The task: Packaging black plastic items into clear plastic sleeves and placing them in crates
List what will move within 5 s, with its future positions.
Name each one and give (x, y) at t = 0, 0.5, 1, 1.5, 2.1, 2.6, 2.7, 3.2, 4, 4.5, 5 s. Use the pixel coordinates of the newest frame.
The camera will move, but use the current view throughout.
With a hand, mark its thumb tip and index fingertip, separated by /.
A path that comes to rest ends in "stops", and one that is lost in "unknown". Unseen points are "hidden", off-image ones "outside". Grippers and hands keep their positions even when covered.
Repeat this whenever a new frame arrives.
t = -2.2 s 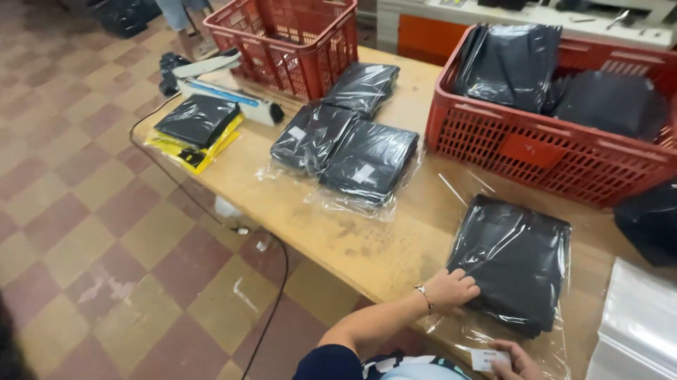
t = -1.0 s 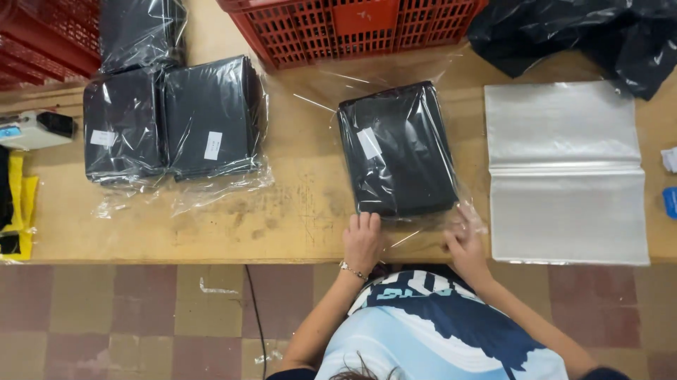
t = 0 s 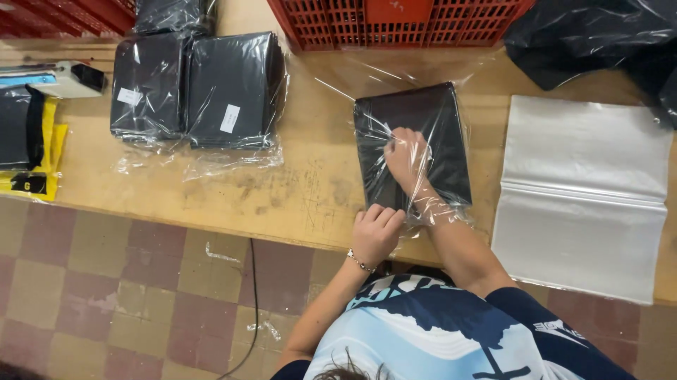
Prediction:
black plastic stack in clear sleeve: (413, 150) (410, 152) (414, 155) (285, 165) outside outside outside (238, 16) stops
small white label: (383, 136) (383, 136) (386, 143) (218, 130) outside outside outside hidden hidden hidden hidden
bundle of black plastic bags: outside outside outside outside outside outside outside outside outside outside (422, 120)
left hand: (401, 219)/(402, 217) (395, 229)/(396, 230) (385, 188)/(366, 189) (236, 196)/(236, 199) (191, 4)/(183, 1) (206, 30)/(193, 10) (195, 24)/(191, 11) (302, 9)/(306, 1) outside outside (363, 152)/(354, 158)
right hand: (391, 142)/(397, 137) (445, 221)/(455, 206) (456, 164)/(457, 174) (348, 215)/(347, 180) outside (255, 40)/(262, 24) (245, 53)/(249, 45) outside (448, 1)/outside outside (463, 104)/(466, 88)

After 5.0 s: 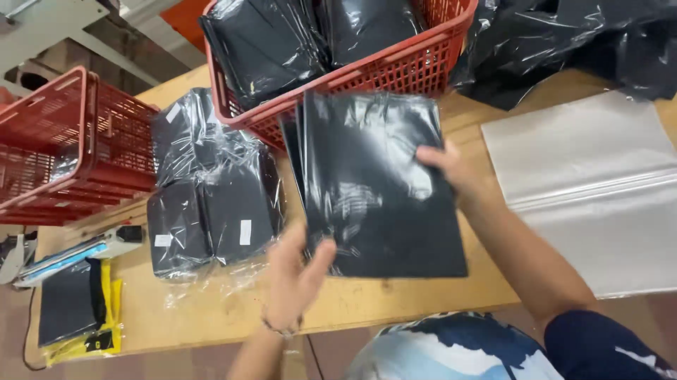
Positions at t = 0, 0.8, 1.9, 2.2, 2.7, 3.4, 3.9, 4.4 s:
bundle of black plastic bags: (379, 185) (378, 235) (378, 235) (378, 235) hidden hidden hidden hidden
bundle of black plastic bags: (372, 26) (372, 26) outside (371, 169) (364, 240) (367, 250) (375, 251) (380, 252)
left hand: (330, 236)/(327, 241) (344, 68)/(339, 66) outside (335, 237)/(343, 231) (349, 309)/(334, 296) (336, 301)/(332, 298) (342, 299)/(335, 312) (344, 292)/(341, 289)
right hand: (418, 151)/(418, 134) (389, 43)/(391, 42) (466, 19)/(383, 42) (405, 152)/(389, 137) (392, 234)/(391, 218) (404, 275)/(411, 261) (410, 272)/(425, 280) (414, 270)/(421, 277)

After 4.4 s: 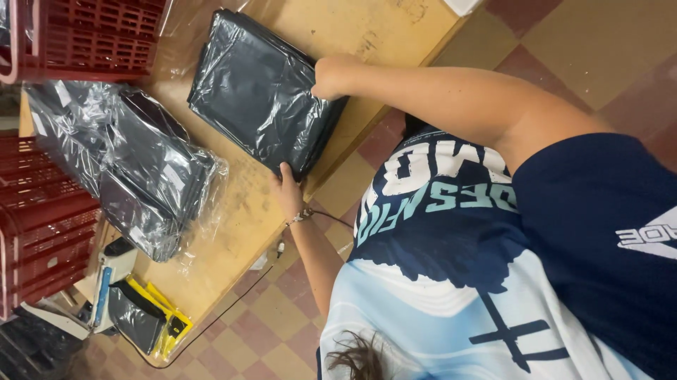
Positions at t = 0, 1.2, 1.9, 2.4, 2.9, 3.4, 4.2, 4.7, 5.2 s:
bundle of black plastic bags: (264, 95) (261, 86) (257, 86) (269, 85) (281, 107) (282, 100) stops
clear plastic sleeve: (208, 1) (208, 1) (208, 1) (208, 1) (208, 1) (207, 3) (126, 51) (257, 94) (260, 99)
left hand: (281, 164)/(283, 164) (320, 143)/(293, 139) (297, 152)/(278, 137) (311, 165)/(283, 145) (300, 166)/(276, 170) (261, 52)/(239, 39) (190, 108)/(191, 86) (252, 165)/(251, 170) (246, 182)/(247, 176)
right hand: (316, 89)/(330, 91) (291, 83)/(313, 79) (276, 86)/(279, 67) (307, 81)/(314, 62) (316, 70)/(313, 56) outside outside outside/(299, 5) (238, 13)/outside

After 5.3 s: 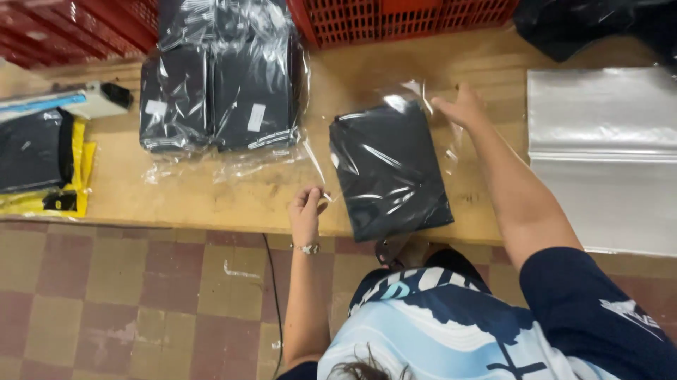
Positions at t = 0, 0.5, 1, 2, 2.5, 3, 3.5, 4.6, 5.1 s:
clear plastic sleeve: (381, 153) (381, 156) (378, 156) (386, 178) (330, 119) (382, 101) (363, 16) (376, 71) (376, 69)
left hand: (316, 188)/(321, 187) (315, 205)/(318, 208) (344, 152)/(342, 139) (319, 188)/(315, 184) (240, 146)/(241, 151) (307, 152)/(306, 154) (314, 90)/(315, 79) (335, 133)/(338, 139) (358, 122)/(338, 134)
right hand: (428, 100)/(454, 88) (416, 90)/(414, 88) (355, 155)/(369, 146) (372, 155)/(395, 150) (426, 85)/(449, 80) (492, 27)/(516, 48) (447, 36)/(440, 46) (431, 108)/(426, 120) (427, 107)/(432, 114)

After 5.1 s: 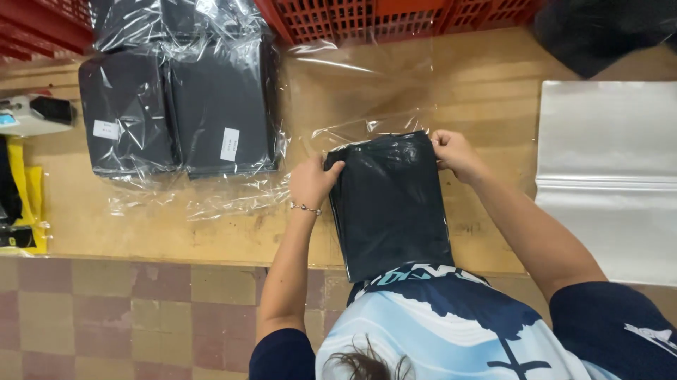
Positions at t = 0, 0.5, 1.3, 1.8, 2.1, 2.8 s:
bundle of black plastic bags: (389, 205) (388, 208) (385, 212) (385, 217) (374, 220) (380, 212)
clear plastic sleeve: (365, 95) (372, 115) (375, 114) (381, 144) (371, 152) (374, 164)
left hand: (346, 164)/(324, 173) (339, 183)/(330, 189) (327, 197)/(321, 202) (342, 182)/(340, 168) (337, 200)/(339, 190) (317, 189)/(315, 193)
right hand: (423, 139)/(428, 146) (421, 143)/(436, 157) (431, 171)/(416, 149) (410, 172)/(395, 167) (400, 173)/(387, 171) (427, 156)/(431, 154)

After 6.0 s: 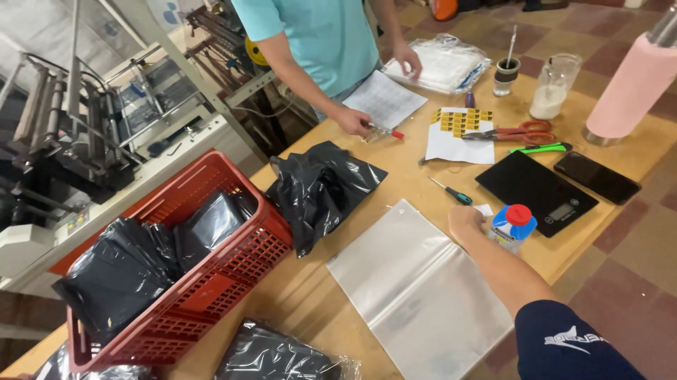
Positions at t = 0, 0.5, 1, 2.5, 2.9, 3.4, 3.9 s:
bundle of black plastic bags: (277, 357) (277, 357) (277, 357) (300, 359) (313, 353) (301, 368) (297, 374)
small white label: hidden hidden (360, 294) outside outside outside outside
right hand: (461, 217)/(461, 219) (459, 213)/(458, 215) (374, 291)/(379, 299) outside/(293, 360) outside/(325, 362) (298, 356)/(309, 350) outside

